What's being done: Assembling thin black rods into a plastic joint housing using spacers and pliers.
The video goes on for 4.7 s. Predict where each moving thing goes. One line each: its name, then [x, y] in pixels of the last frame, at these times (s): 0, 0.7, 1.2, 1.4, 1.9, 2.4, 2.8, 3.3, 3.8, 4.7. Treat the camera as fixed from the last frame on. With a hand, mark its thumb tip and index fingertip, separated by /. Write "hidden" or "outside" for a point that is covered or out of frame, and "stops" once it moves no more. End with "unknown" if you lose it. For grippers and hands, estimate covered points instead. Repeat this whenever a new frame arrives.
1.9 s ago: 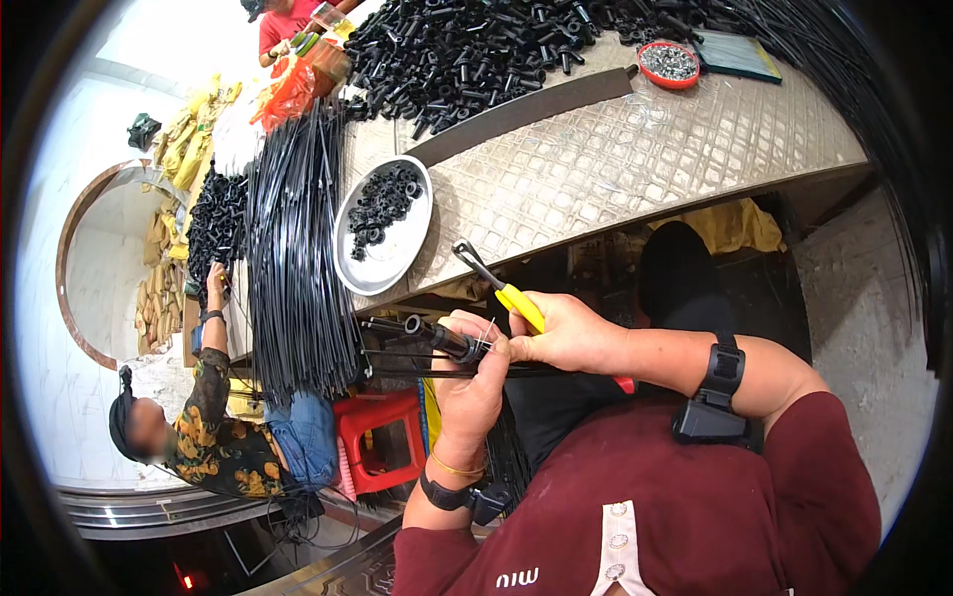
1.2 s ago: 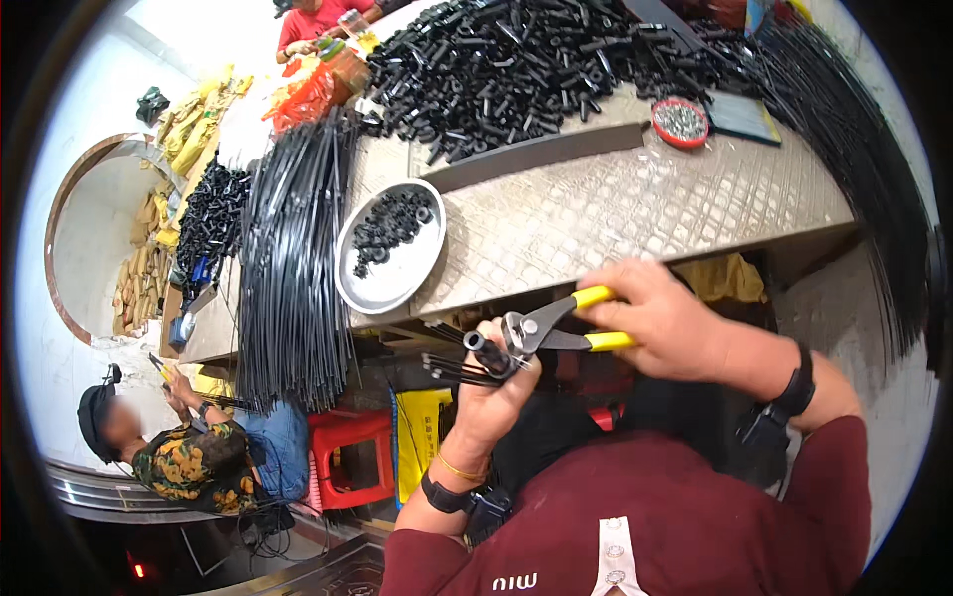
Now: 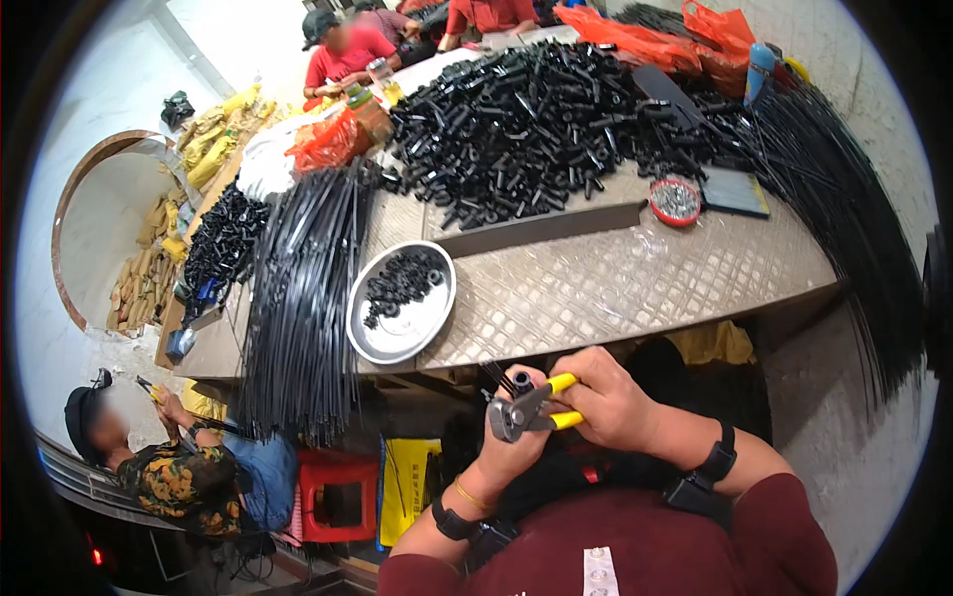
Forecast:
yellow-handled end-cutting pliers: [542, 405] [601, 376] [601, 387] [600, 384] [604, 410] [617, 441] [626, 444] [628, 448] [622, 431] [615, 441]
black rod bundle with plastic joint housing: [520, 390] [509, 412] [513, 415] [515, 413] [520, 429] [535, 429] [546, 433] [552, 432] [543, 422] [537, 427]
left hand: [550, 407]/[546, 388] [549, 411]/[530, 410] [556, 415]/[534, 411] [559, 413]/[537, 408] [563, 437]/[538, 421] [583, 462]/[573, 416] [586, 466]/[573, 426] [590, 462]/[585, 426] [581, 464]/[577, 413] [580, 463]/[586, 420]
right hand: [559, 406]/[557, 392] [632, 383]/[619, 361] [639, 382]/[627, 358] [637, 378]/[627, 357] [647, 418]/[643, 405] [651, 454]/[646, 468] [654, 461]/[624, 447] [668, 468]/[629, 455] [651, 451]/[624, 438] [641, 451]/[642, 462]

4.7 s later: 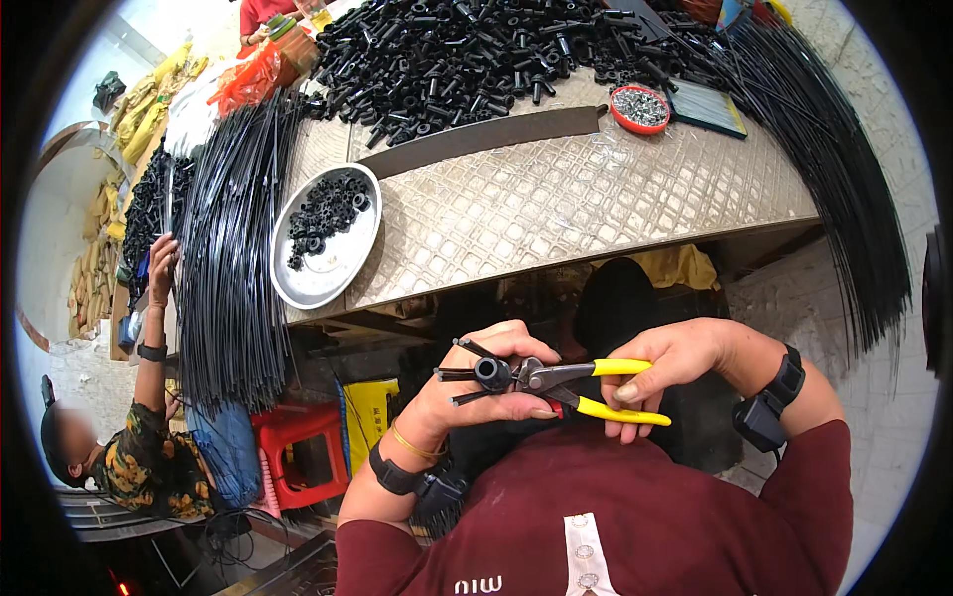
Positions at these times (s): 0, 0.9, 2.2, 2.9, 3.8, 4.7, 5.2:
yellow-handled end-cutting pliers: [587, 386] [578, 388] [584, 294] [554, 248] [530, 293] [530, 277] [532, 281]
black rod bundle with plastic joint housing: [493, 374] [487, 373] [434, 344] [412, 320] [425, 322] [423, 300] [426, 304]
left hand: [548, 416]/[551, 363] [547, 414]/[547, 365] [469, 381]/[470, 330] [393, 342]/[458, 319] [391, 340]/[481, 294] [391, 306]/[478, 279] [408, 319]/[488, 287]
right hand: [618, 398]/[619, 410] [604, 400]/[599, 410] [600, 338]/[573, 327] [594, 274]/[564, 233] [565, 297]/[538, 273] [570, 281]/[543, 258] [574, 274]/[559, 254]

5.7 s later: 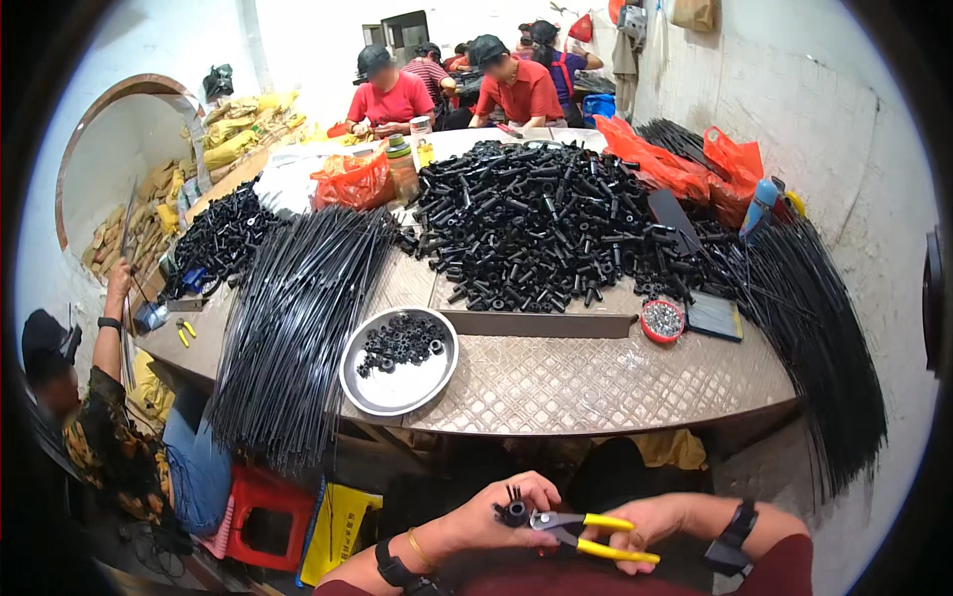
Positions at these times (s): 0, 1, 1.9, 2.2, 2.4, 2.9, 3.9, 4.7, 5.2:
yellow-handled end-cutting pliers: [584, 532] [568, 498] [580, 531] [573, 496] [567, 513] [565, 528] [573, 485] [594, 413] [649, 303]
black rod bundle with plastic joint housing: [515, 513] [490, 481] [513, 503] [501, 476] [503, 476] [511, 476] [491, 455] [446, 436] [421, 431]
left hand: [551, 542]/[545, 516] [523, 516]/[528, 477] [552, 536]/[557, 502] [521, 505]/[535, 472] [489, 498]/[537, 476] [499, 498]/[545, 488] [472, 462]/[526, 453] [403, 444]/[479, 404] [368, 430]/[454, 404]
right hand: [626, 550]/[581, 548] [612, 513]/[581, 478] [616, 535]/[576, 555] [606, 519]/[584, 475] [593, 543]/[561, 527] [588, 539]/[582, 553] [594, 512]/[595, 498] [628, 428]/[625, 421] [669, 324]/[666, 312]

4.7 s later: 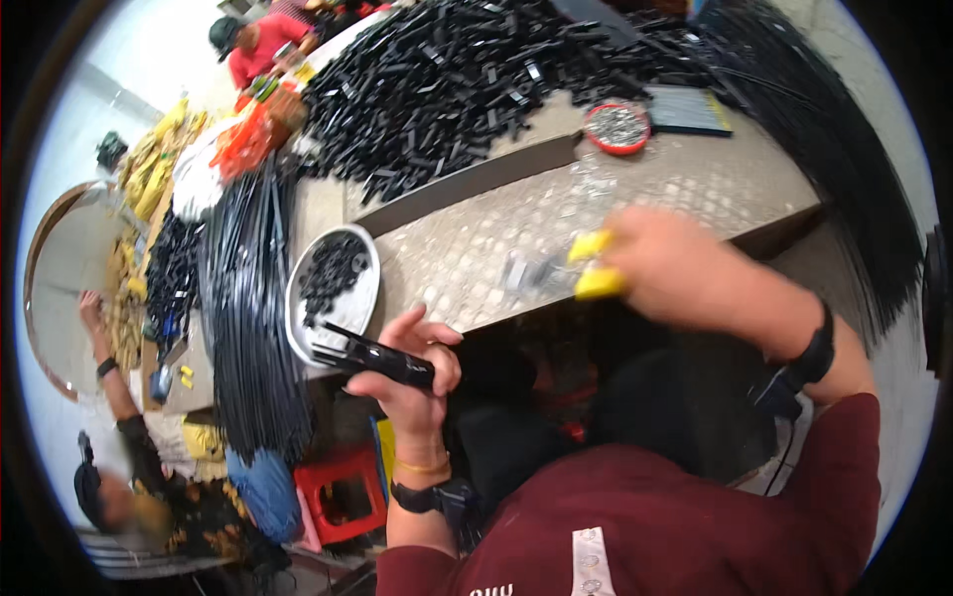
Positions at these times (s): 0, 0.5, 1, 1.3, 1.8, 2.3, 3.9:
yellow-handled end-cutting pliers: [572, 267] [610, 108] [611, 103] [620, 95] [658, 77] [558, 225] [554, 297]
black rod bundle with plastic joint housing: [390, 362] [369, 363] [374, 367] [404, 355] [459, 357] [508, 342] [509, 353]
left hand: [342, 394]/[420, 305] [317, 387]/[395, 316] [324, 393]/[405, 328] [366, 385]/[453, 319] [430, 384]/[506, 322] [483, 365]/[549, 285] [497, 390]/[518, 297]
right hand: [624, 277]/[618, 267] [644, 128]/[635, 114] [645, 128]/[639, 112] [657, 120]/[645, 103] [640, 84]/[639, 93] [574, 263]/[569, 241] [550, 346]/[543, 356]

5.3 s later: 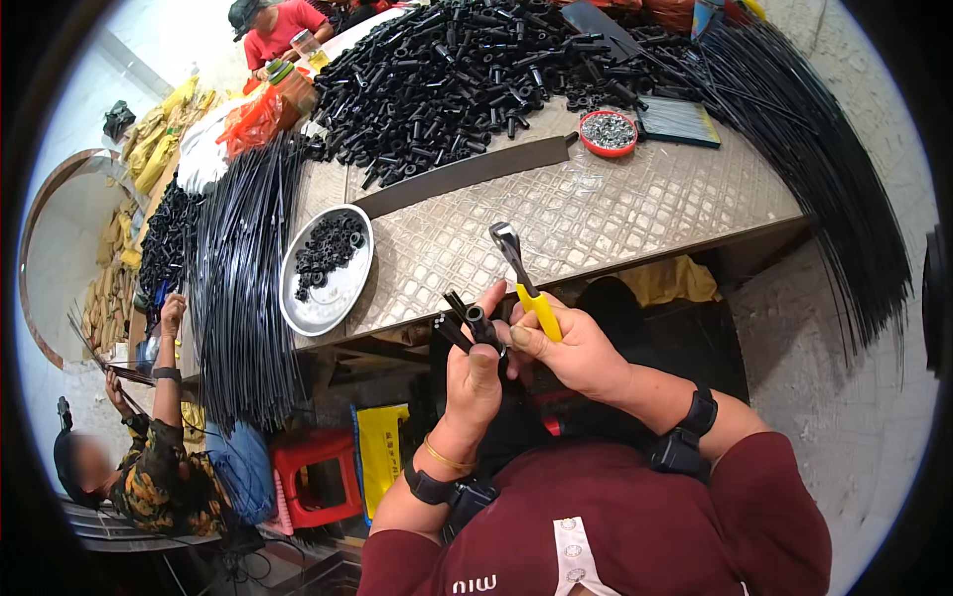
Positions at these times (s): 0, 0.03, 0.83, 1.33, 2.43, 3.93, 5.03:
yellow-handled end-cutting pliers: [524, 286] [523, 287] [521, 294] [526, 293] [525, 292] [524, 297] [540, 243]
black rod bundle with plastic joint housing: [482, 329] [482, 330] [485, 330] [485, 337] [484, 334] [483, 342] [446, 360]
left hand: [480, 355]/[498, 289] [479, 357]/[498, 289] [490, 358]/[498, 291] [492, 362]/[501, 295] [482, 360]/[497, 297] [488, 369]/[498, 302] [482, 405]/[474, 304]
right hand: [513, 335]/[511, 340] [513, 335]/[513, 341] [512, 337]/[513, 341] [510, 339]/[517, 349] [513, 333]/[515, 352] [511, 340]/[518, 350] [551, 284]/[555, 274]

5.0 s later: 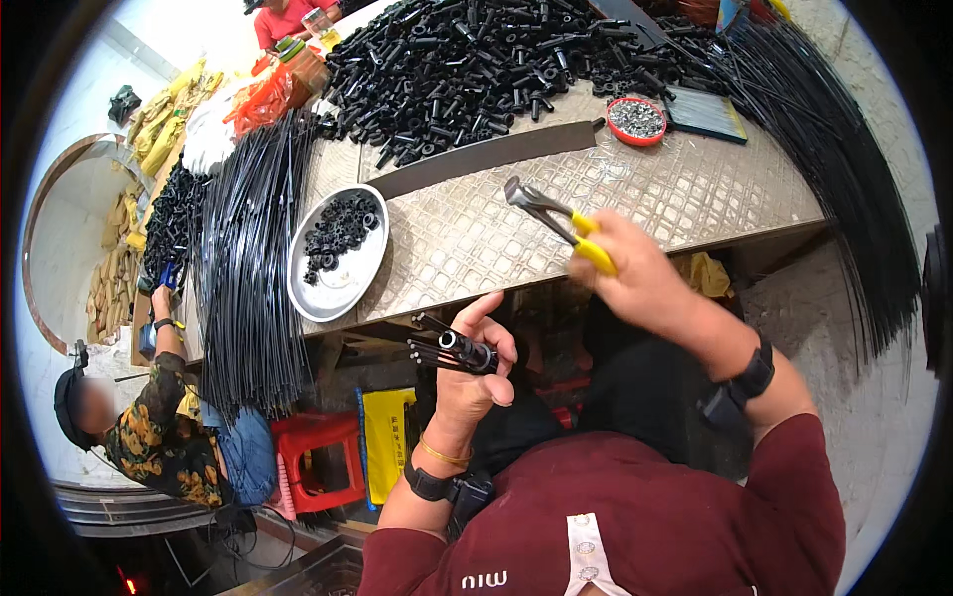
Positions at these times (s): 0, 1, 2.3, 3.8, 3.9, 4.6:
yellow-handled end-cutting pliers: [569, 229] [539, 299] [527, 301] [566, 334] [565, 334] [555, 348]
black rod bundle with plastic joint housing: [466, 350] [499, 351] [493, 341] [470, 356] [469, 356] [462, 360]
left hand: [505, 401]/[496, 291] [507, 385]/[510, 292] [516, 367]/[512, 287] [540, 390]/[509, 320] [541, 390]/[510, 322] [532, 383]/[500, 333]
right hand: [578, 274]/[583, 263] [529, 341]/[531, 344] [525, 344]/[519, 329] [606, 338]/[599, 319] [605, 340]/[599, 320] [589, 355]/[585, 340]

